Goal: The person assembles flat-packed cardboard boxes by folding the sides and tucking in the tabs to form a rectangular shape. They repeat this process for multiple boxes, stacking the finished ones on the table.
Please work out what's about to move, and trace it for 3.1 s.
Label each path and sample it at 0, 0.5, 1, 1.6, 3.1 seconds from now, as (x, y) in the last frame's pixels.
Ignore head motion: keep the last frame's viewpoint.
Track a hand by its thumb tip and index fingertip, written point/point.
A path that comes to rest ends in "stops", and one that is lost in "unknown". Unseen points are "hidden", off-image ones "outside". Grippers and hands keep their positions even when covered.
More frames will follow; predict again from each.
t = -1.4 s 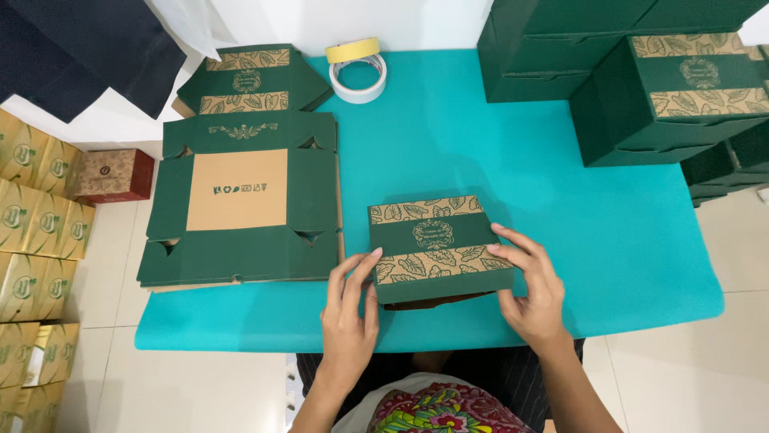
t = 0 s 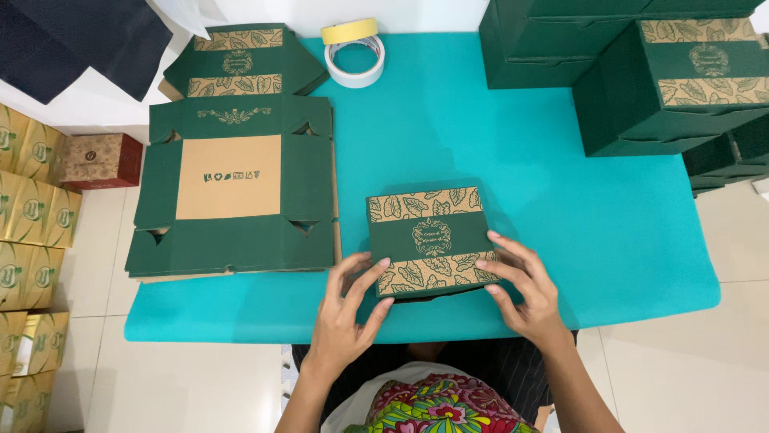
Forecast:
green cardboard box with tan leaf-pattern bands: (433, 242) (429, 245) (429, 240) (427, 246) outside
left hand: (388, 297)/(386, 262) (372, 285)/(385, 268) (407, 217)/(397, 170) (386, 227)/(331, 175) (662, 155)/(671, 89)
right hand: (493, 286)/(482, 263) (508, 285)/(479, 266) (439, 216)/(446, 172) (514, 213)/(498, 165) outside

